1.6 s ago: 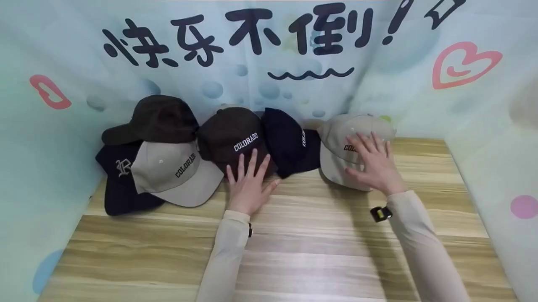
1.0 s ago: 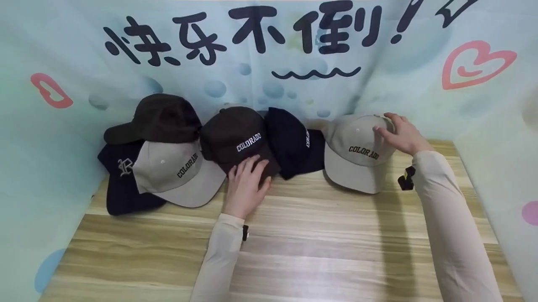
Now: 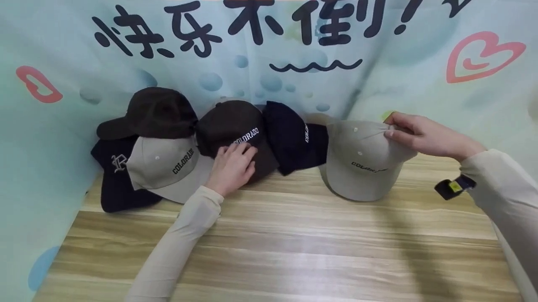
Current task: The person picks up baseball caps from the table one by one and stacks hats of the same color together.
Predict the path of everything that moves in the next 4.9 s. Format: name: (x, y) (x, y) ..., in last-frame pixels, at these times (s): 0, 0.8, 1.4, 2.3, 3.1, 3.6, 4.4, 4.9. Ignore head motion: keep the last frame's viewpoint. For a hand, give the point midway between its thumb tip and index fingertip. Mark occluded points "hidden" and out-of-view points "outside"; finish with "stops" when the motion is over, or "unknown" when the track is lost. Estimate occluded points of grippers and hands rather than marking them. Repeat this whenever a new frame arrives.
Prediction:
beige COLORADO cap: (367, 158) (356, 193) (346, 191) (363, 187) (368, 180) (372, 177) stops
beige COLORADO cap: (168, 166) (168, 166) (168, 166) (168, 166) (177, 163) (170, 162) (185, 166) (243, 158)
left hand: (253, 150) (235, 156) (222, 157) (161, 146) (145, 130) (140, 123) (176, 125) (219, 141)
right hand: (382, 129) (366, 164) (353, 152) (376, 147) (380, 143) (381, 157) (369, 165) (378, 163)

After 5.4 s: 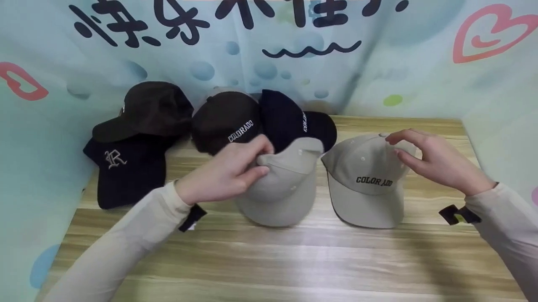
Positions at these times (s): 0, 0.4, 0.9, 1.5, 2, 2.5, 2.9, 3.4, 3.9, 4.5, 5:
beige COLORADO cap: (282, 183) (333, 201) (373, 202) (375, 197) (372, 190) (370, 190) (367, 187) stops
left hand: (268, 159) (322, 173) (375, 174) (402, 158) (389, 145) (382, 142) (324, 141) (223, 123) (204, 84) (202, 86) (210, 87)
right hand: (388, 141) (392, 140) (419, 150) (420, 163) (405, 175) (397, 180) (388, 179) (372, 176) unknown

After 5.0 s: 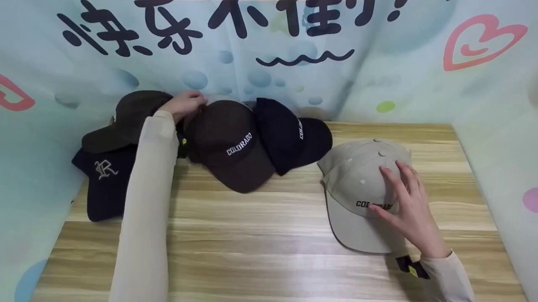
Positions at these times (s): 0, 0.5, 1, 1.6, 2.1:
beige cap with black R: (210, 99) (206, 105) (198, 104) (171, 96) (162, 72)
left hand: (203, 96) (208, 91) (201, 75) (168, 48) (148, 16)
right hand: (375, 183) (375, 183) (374, 182) (373, 176) (383, 176)

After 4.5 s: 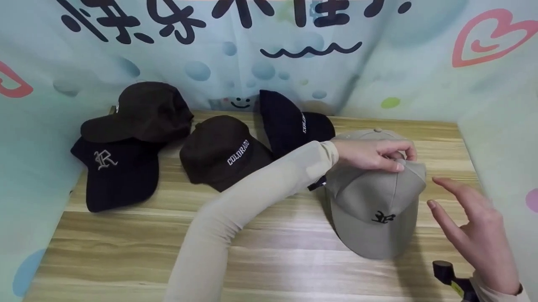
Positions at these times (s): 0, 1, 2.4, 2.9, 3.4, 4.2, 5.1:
beige cap with black R: (377, 206) (365, 201) stops
brown COLORADO cap: (223, 153) (223, 153) (223, 153) (218, 155) (219, 153) (224, 156) (236, 172)
left hand: (407, 162) (376, 149) (282, 177) (265, 189) (259, 190) (211, 111) (255, 137)
right hand: (431, 184) (376, 185) (373, 163) (352, 160) (350, 170) (344, 179) (341, 174)

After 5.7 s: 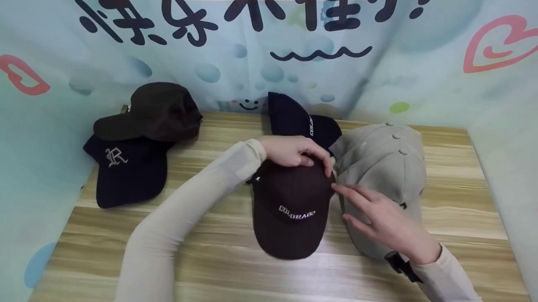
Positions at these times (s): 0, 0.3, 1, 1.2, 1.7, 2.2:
brown COLORADO cap: (292, 206) (297, 200) (298, 186) stops
navy COLORADO cap: (298, 120) (298, 120) (298, 120) (298, 120) (297, 120) (288, 115)
left hand: (317, 162) (320, 153) (314, 130) (298, 117) (271, 101) (268, 85)
right hand: (337, 194) (323, 211) (308, 220) (308, 220) (333, 183) (361, 164)

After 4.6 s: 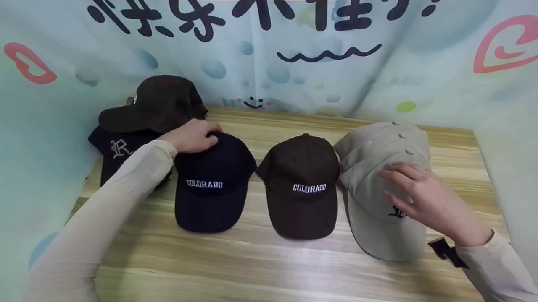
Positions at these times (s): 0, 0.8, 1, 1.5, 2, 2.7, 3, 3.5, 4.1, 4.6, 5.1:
brown COLORADO cap: (301, 185) (301, 185) (301, 185) (301, 185) (301, 185) (297, 178) (300, 170) (301, 163) stops
dark brown COLORADO cap: (160, 104) (160, 104) (160, 104) (160, 104) (178, 106) (167, 108) (167, 106) (145, 102) (138, 84) (159, 78) (182, 87)
left hand: (219, 130) (194, 123) (180, 120) (182, 91) (178, 82) (161, 87) (158, 82) (123, 56) (109, 31) (134, 18) (167, 12)
right hand: (381, 177) (384, 181) (386, 181) (381, 186) (340, 210) (308, 213) (307, 206) (308, 199) (311, 197) (311, 197) (317, 193)

